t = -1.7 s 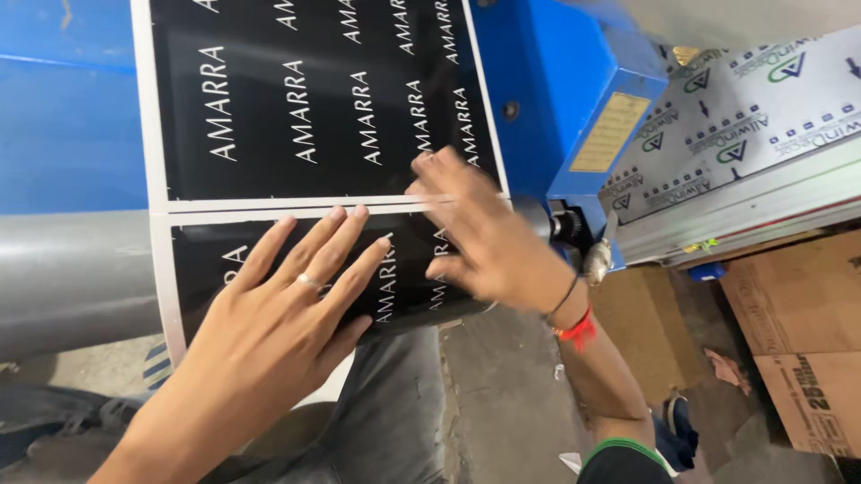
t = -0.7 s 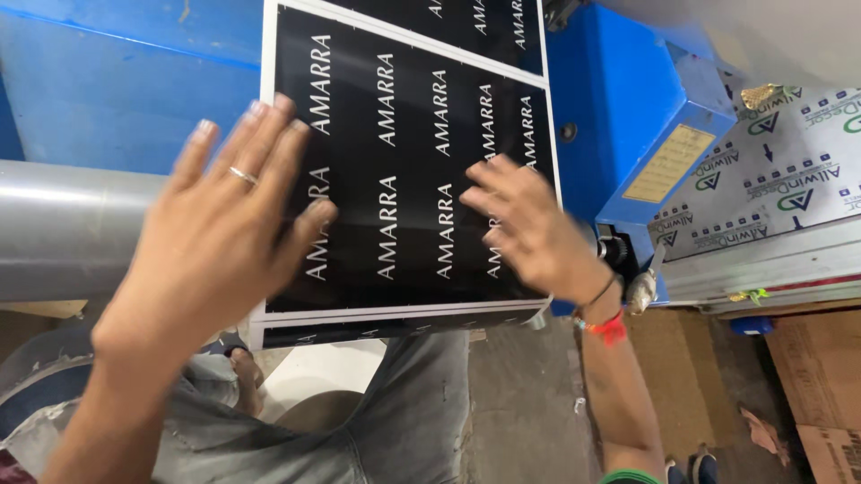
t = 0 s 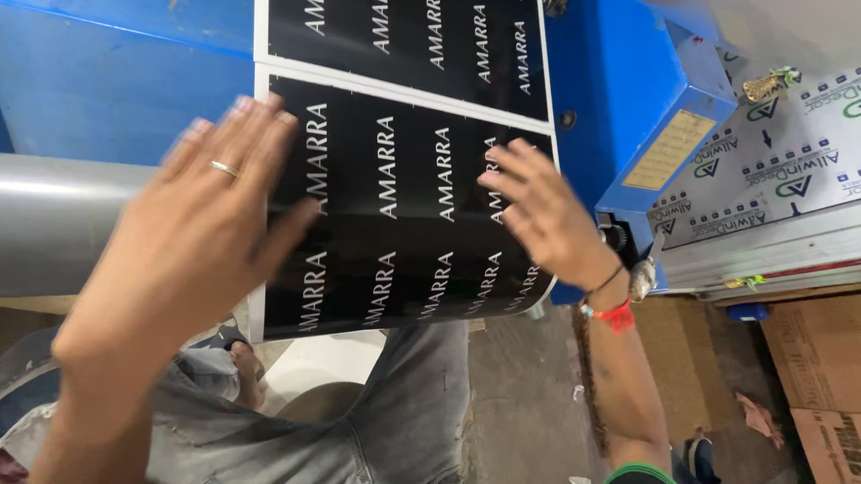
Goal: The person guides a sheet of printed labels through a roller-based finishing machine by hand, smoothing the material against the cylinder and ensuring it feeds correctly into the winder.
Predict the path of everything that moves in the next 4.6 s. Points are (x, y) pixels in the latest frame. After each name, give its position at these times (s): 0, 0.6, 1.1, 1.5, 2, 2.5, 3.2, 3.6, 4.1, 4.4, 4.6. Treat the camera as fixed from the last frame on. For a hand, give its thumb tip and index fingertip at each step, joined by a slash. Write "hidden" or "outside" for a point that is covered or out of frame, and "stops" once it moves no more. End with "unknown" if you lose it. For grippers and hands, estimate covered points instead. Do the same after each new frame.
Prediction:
black AMARRA label sheet roll: (404, 175) (405, 177) (406, 183) (405, 183) (402, 186) (407, 185) (415, 184) (415, 180) (426, 172) (412, 177) (414, 180)
left hand: (311, 204)/(278, 116) (378, 265)/(373, 191) (422, 295)/(425, 222) (334, 216)/(294, 134) (384, 260)/(364, 170) (412, 291)/(408, 203) (416, 285)/(416, 210) (305, 189)/(263, 106) (405, 149)/(390, 70) (299, 96)/outside (404, 199)/(398, 122)
right hand: (505, 210)/(486, 175) (467, 255)/(450, 214) (447, 300)/(434, 220) (518, 218)/(517, 160) (469, 265)/(458, 191) (452, 292)/(436, 222) (432, 306)/(423, 230) (516, 188)/(514, 137) (443, 200)/(432, 135) (524, 154)/(527, 102) (462, 208)/(452, 150)

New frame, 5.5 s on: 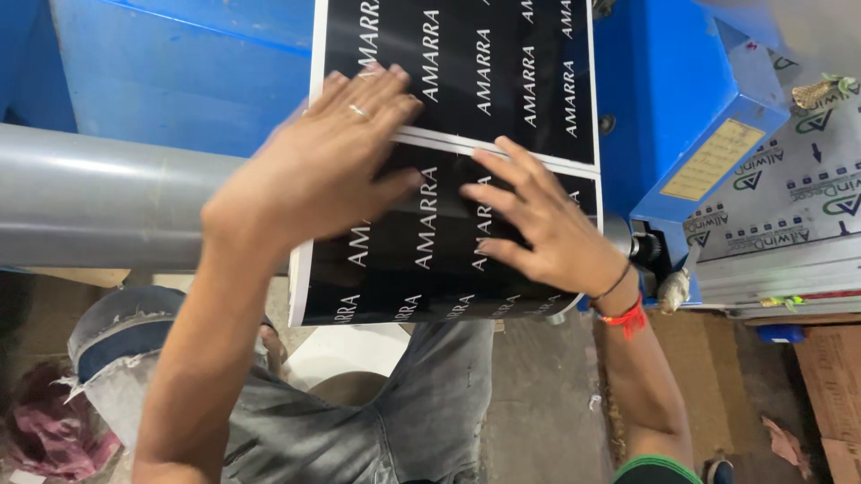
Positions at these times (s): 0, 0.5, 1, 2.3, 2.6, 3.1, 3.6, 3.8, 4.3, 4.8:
left hand: (414, 178)/(403, 94) (431, 207)/(428, 116) (349, 134)/(293, 15) (401, 146)/(366, 48) (438, 204)/(424, 121) (361, 108)/(334, 23) (422, 157)/(409, 65) (366, 112)/(337, 13) (414, 155)/(386, 70) (431, 188)/(411, 98)
right hand: (482, 247)/(470, 188) (501, 205)/(500, 144) (557, 167)/(558, 135) (564, 180)/(564, 139) (507, 235)/(505, 189) (584, 194)/(582, 152) (523, 232)/(522, 178) (568, 207)/(574, 162) (501, 237)/(487, 196) (506, 226)/(493, 182)

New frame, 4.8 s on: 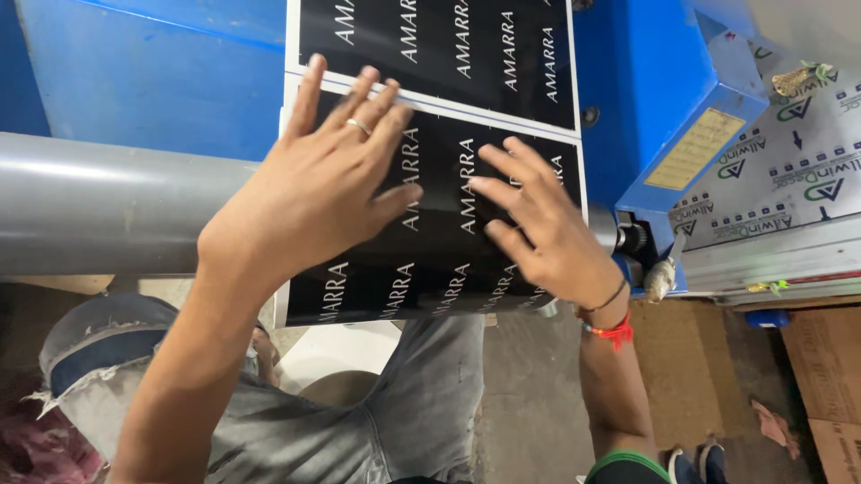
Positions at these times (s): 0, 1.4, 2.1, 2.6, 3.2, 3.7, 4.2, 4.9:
left hand: (415, 191)/(392, 100) (425, 207)/(404, 107) (391, 162)/(373, 81) (338, 118)/(332, 52) (389, 138)/(363, 48) (382, 165)/(327, 36) (357, 119)/outside (367, 141)/(316, 37)
right hand: (492, 227)/(478, 183) (515, 191)/(500, 152) (541, 169)/(535, 130) (534, 175)/(515, 144) (505, 198)/(486, 167) (509, 207)/(498, 168) (553, 179)/(540, 142) (534, 193)/(527, 149)

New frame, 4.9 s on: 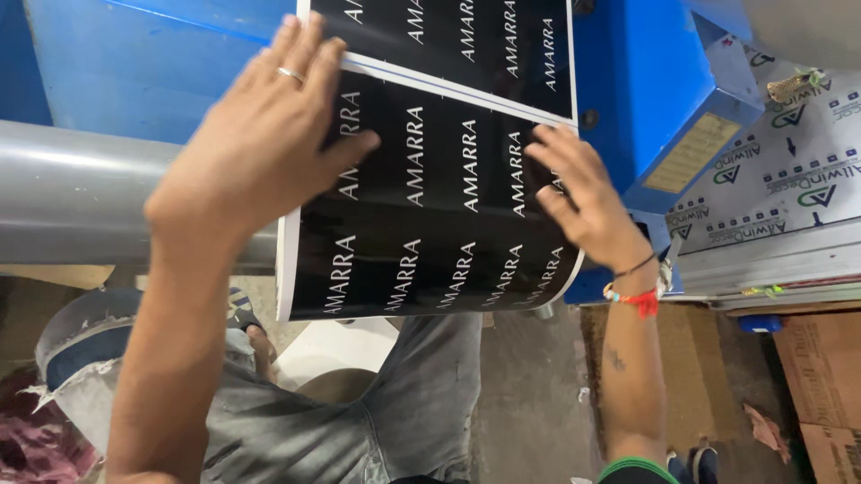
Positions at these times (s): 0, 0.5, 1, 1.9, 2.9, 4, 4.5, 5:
black AMARRA label sheet roll: (435, 168) (436, 171) (439, 165) (436, 167) (433, 165) (439, 166) (438, 145) (438, 133)
left hand: (372, 137)/(322, 32) (406, 205)/(394, 117) (414, 216)/(409, 128) (442, 195)/(434, 109) (399, 142)/(373, 65) (468, 209)/(460, 128) (365, 116)/(325, 12) (321, 70)/outside
right hand: (538, 192)/(532, 147) (497, 220)/(487, 181) (527, 193)/(511, 159) (479, 223)/(459, 179) (535, 181)/(523, 143) (489, 261)/(471, 202) (550, 195)/(546, 160) (529, 199)/(515, 166)

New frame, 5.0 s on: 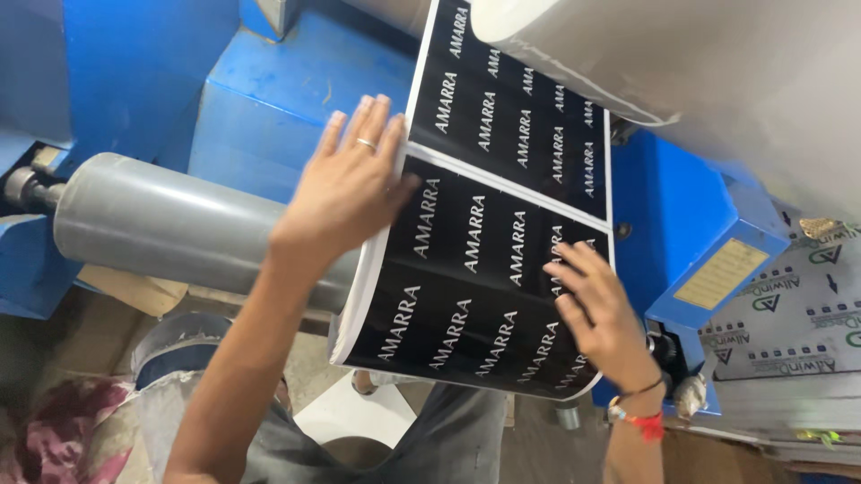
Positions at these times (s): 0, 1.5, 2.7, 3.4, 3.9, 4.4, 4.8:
black AMARRA label sheet roll: (491, 235) (491, 221) (492, 222) (501, 215) (503, 219) (504, 206) (498, 207)
left hand: (413, 180)/(395, 118) (359, 205)/(343, 215) (401, 138)/(399, 118) (446, 109)/(448, 82) (438, 153)/(435, 129) (464, 215)/(457, 150) (443, 199)/(434, 133)
right hand: (561, 299)/(551, 270) (572, 280)/(571, 268) (573, 273)/(573, 256) (662, 140)/(620, 114) (660, 156)/(603, 152) (667, 201)/(594, 168) (668, 224)/(595, 194)

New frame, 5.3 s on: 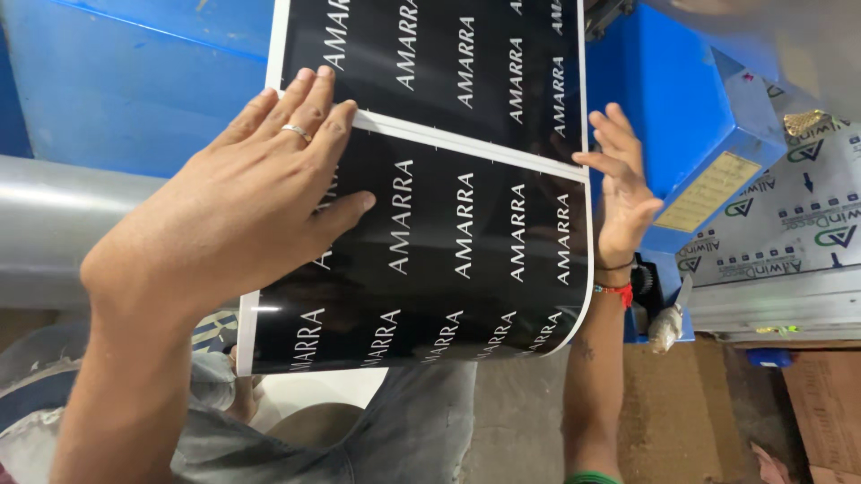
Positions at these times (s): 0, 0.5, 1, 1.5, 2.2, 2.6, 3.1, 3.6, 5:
black AMARRA label sheet roll: (428, 195) (433, 215) (446, 192) (416, 224) (391, 233) (402, 231) (434, 208) (430, 204) (454, 187)
left hand: (363, 204)/(333, 100) (373, 210)/(351, 120) (423, 467)/(464, 384) (424, 375)/(436, 307) outside/(523, 423) (448, 206)/(450, 144) (382, 169)/(355, 82) (411, 183)/(388, 105) (384, 184)/(369, 88)
right hand: (667, 203)/(576, 160) (594, 201)/(590, 169) (667, 255)/(591, 223) (632, 278)/(570, 253) (661, 342)/(629, 345) (518, 251)/(516, 216) (544, 151)/(528, 129) (518, 176)/(500, 142) (483, 244)/(482, 208)

